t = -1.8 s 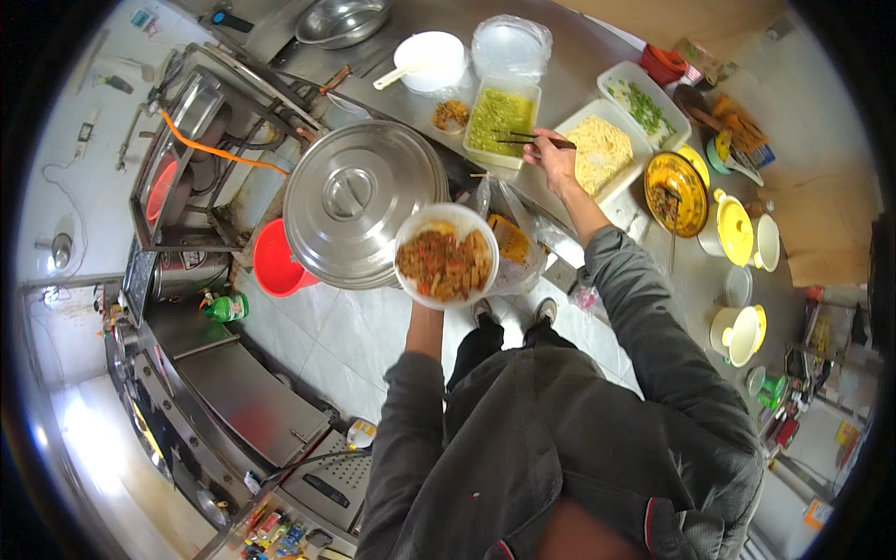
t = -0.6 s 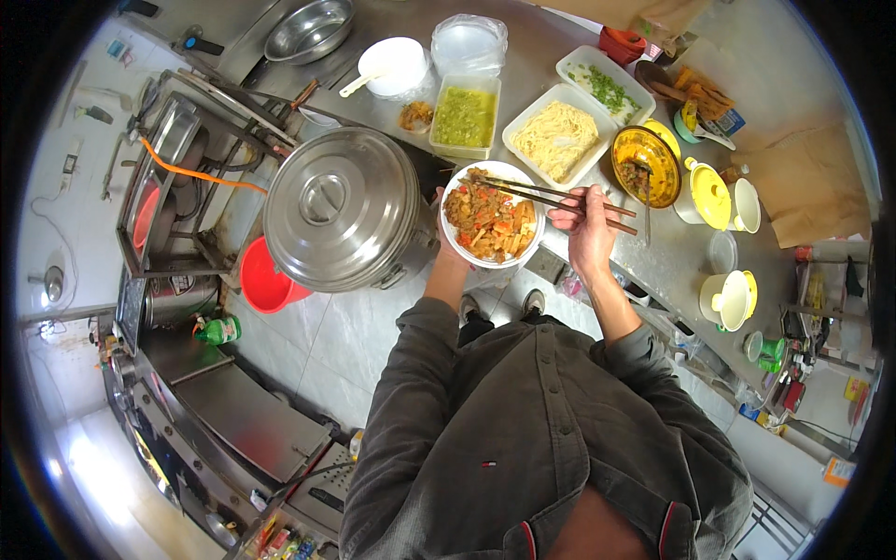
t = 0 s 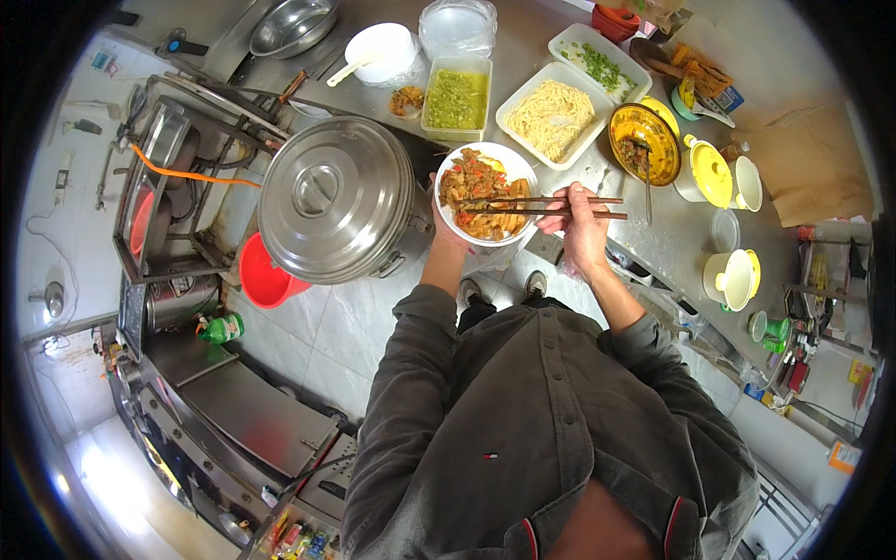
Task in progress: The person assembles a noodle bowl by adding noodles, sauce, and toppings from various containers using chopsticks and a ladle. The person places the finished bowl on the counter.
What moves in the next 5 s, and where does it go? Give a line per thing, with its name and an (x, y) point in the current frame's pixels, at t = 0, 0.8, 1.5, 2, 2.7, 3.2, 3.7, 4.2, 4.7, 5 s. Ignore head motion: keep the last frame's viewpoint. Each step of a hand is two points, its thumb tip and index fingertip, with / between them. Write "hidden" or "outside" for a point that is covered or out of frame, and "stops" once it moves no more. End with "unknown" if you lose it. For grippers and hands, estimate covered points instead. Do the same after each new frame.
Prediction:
white bowl of food: (486, 195) (480, 198) (472, 205) (476, 205) (476, 204) (462, 203) (464, 205) (466, 208) (468, 210) (482, 190)
pair of dark wooden chopsticks: (540, 207) (562, 195) (550, 221) (525, 230) (543, 234) (537, 250) (531, 235) (587, 148) (576, 103) (590, 125)
right hand: (577, 183)/(554, 193) (600, 196)/(577, 192) (565, 230)/(559, 221) (529, 242)/(529, 234) (561, 241)/(553, 233) (543, 263)/(542, 254) (531, 259)/(538, 244) (601, 137)/(595, 141) (582, 95)/(576, 101) (605, 119)/(595, 119)

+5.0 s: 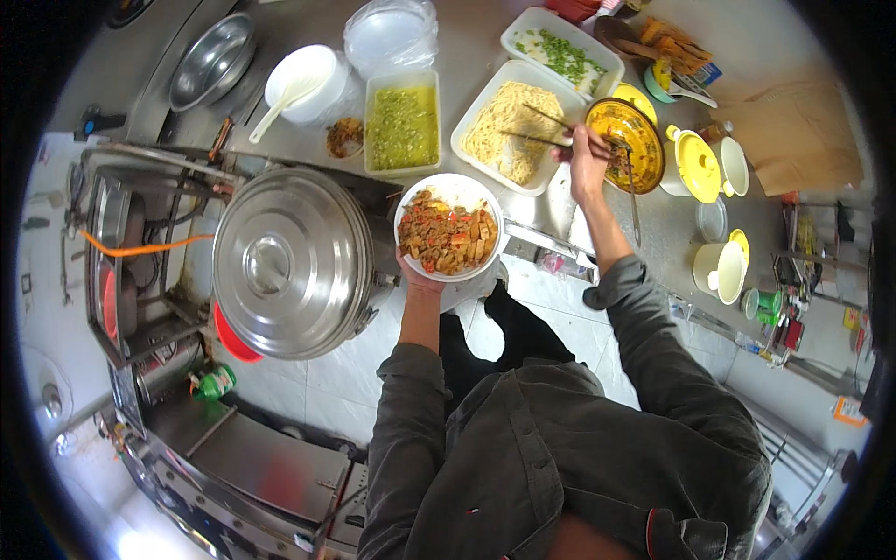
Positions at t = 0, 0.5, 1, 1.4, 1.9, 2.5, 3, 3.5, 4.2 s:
white bowl of food: (448, 227) (441, 227) (443, 218) (452, 208) (469, 210) (471, 209) (467, 210) (469, 211) (456, 207)
pair of dark wooden chopsticks: (563, 136) (537, 141) (530, 136) (558, 149) (511, 214) (499, 247) (511, 265) (506, 258) (523, 271)
left hand: (399, 235)/(427, 213) (393, 231)/(422, 212) (393, 223)/(423, 200) (401, 208)/(429, 188) (422, 199)/(451, 184) (425, 197)/(460, 181) (425, 196)/(461, 179) (426, 199)/(462, 184) (414, 200)/(443, 183)
right hand: (580, 128)/(567, 128) (550, 130)/(536, 132) (547, 127)/(536, 127) (580, 138)/(564, 141) (522, 212)/(512, 207) (505, 257)/(502, 245) (524, 276)/(516, 270) (509, 277)/(507, 264) (526, 289)/(526, 277)

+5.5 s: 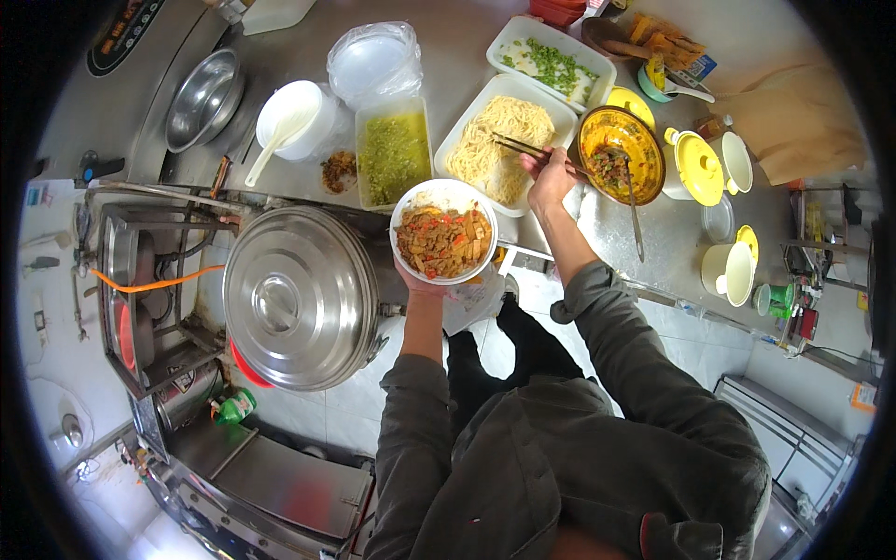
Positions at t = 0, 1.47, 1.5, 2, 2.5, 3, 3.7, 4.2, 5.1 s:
white bowl of food: (444, 231) (450, 212) (450, 213) (438, 227) (441, 227) (441, 231) (446, 209) (450, 206) (445, 212)
pair of dark wooden chopsticks: (540, 154) (557, 199) (562, 196) (537, 155) (547, 158) (526, 154) (560, 155) (538, 223) (544, 223)
left hand: (397, 236)/(423, 212) (403, 219)/(428, 195) (403, 218)/(428, 194) (392, 235)/(419, 211) (396, 234)/(422, 212) (394, 240)/(421, 218) (400, 216)/(426, 191) (403, 212)/(429, 186) (398, 223)/(420, 198)
right hand: (560, 148)/(548, 151) (594, 188)/(568, 189) (600, 185)/(573, 186) (550, 142)/(537, 146) (559, 143)/(547, 146) (541, 140)/(527, 146) (594, 143)/(575, 146) (555, 222)/(542, 215) (570, 228)/(550, 222)

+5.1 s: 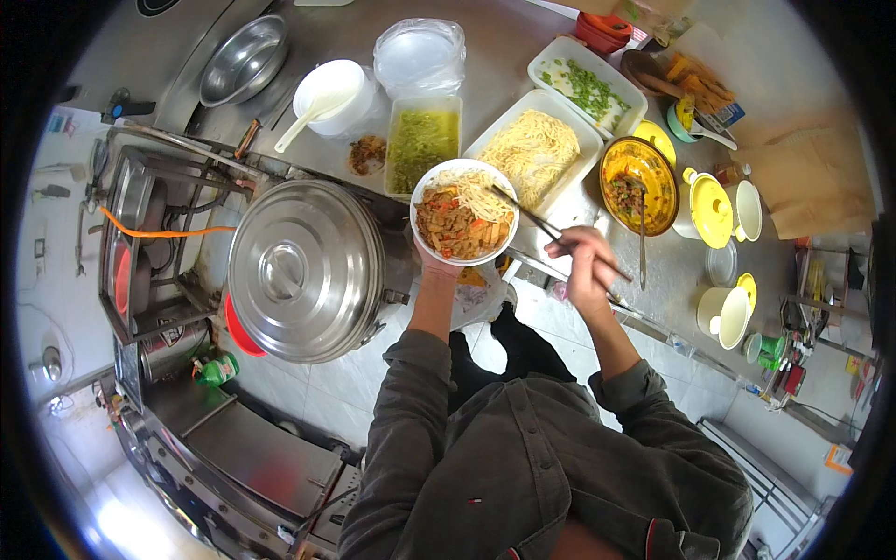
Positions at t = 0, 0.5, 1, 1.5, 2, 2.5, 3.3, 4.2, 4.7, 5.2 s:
white bowl of food: (463, 211) (449, 233) (426, 261) (424, 268) (423, 273) (428, 250) (431, 238) (429, 224) (432, 230) (428, 235)
pair of dark wooden chopsticks: (559, 235) (520, 179) (462, 129) (446, 156) (451, 140) (461, 133) (453, 144) (472, 149) (485, 180) (501, 184)
left hand: (416, 214)/(441, 194) (403, 234)/(430, 214) (384, 265)/(404, 243) (379, 272)/(398, 249) (380, 277)/(400, 253) (387, 252)/(409, 229) (389, 243)/(410, 219) (385, 225)/(409, 202) (386, 231)/(410, 208) (382, 237)/(403, 215)
right hand: (582, 244)/(564, 235) (555, 175)/(537, 175) (464, 111)/(457, 119) (447, 142)/(442, 149) (449, 126)/(443, 133) (464, 112)/(458, 124) (451, 122)/(444, 137) (485, 118)/(471, 136) (503, 152)/(488, 163) (542, 158)/(518, 170)

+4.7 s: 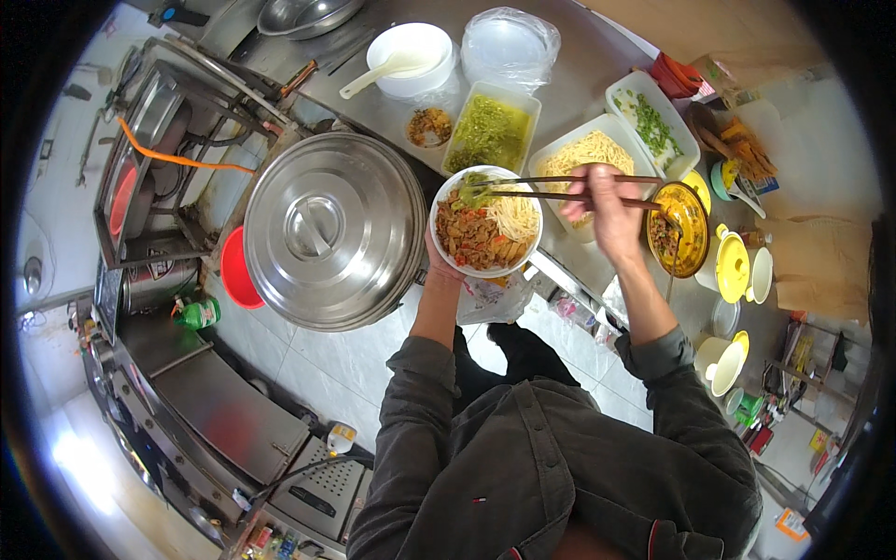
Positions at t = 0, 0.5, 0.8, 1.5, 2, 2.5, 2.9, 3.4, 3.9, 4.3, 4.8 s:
white bowl of food: (486, 221) (479, 225) (473, 227) (471, 260) (468, 270) (469, 254) (477, 229) (471, 231) (478, 215) (482, 217) (484, 221)
pair of dark wooden chopsticks: (571, 189) (577, 196) (574, 171) (527, 142) (528, 154) (519, 154) (521, 153) (540, 151) (567, 156) (570, 180) (576, 195)
left hand: (437, 209)/(468, 192) (431, 214)/(459, 198) (425, 218)/(454, 201) (423, 248)/(450, 232) (419, 257)/(445, 240) (426, 245)/(452, 228) (436, 221)/(462, 206) (425, 224)/(452, 206) (431, 206)/(463, 189) stops
right hand: (598, 168)/(576, 174) (623, 184)/(595, 187) (617, 161)/(594, 163) (529, 125)/(516, 134) (537, 137)/(525, 145) (528, 135)/(515, 144) (527, 132)/(517, 144) (558, 136)/(544, 142) (598, 137)/(579, 145) (595, 159)/(574, 167) (615, 175)/(589, 181)

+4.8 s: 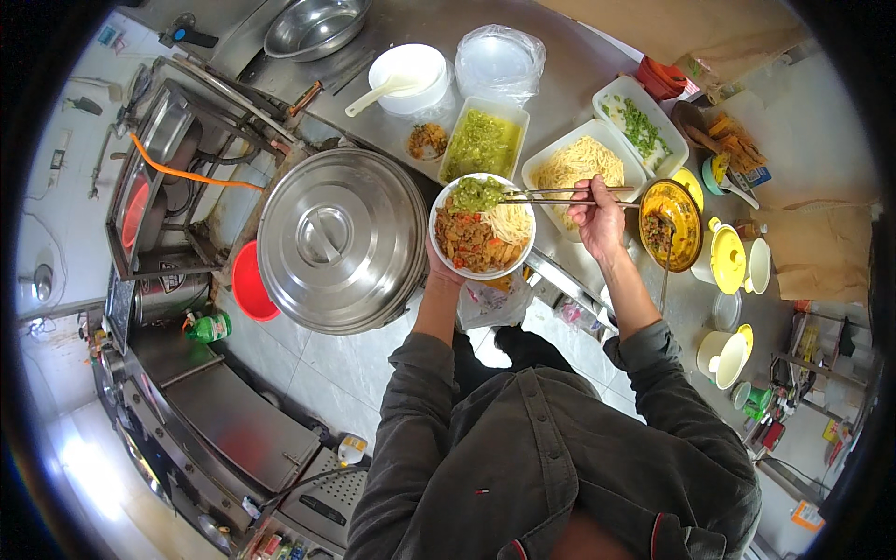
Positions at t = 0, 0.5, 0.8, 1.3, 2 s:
white bowl of food: (482, 225) (482, 224) (476, 230) (487, 235) (509, 249)
pair of dark wooden chopsticks: (566, 196) (577, 165) (559, 170) (558, 222) (620, 230)
left hand: (435, 216)/(464, 200) (436, 217)/(464, 200) (431, 222)/(459, 204) (443, 223)/(473, 209) (464, 233)/(495, 222)
right hand: (600, 175)/(577, 183) (615, 152)/(593, 156) (580, 156)/(564, 159) (597, 210)/(575, 212) (647, 230)/(631, 226)

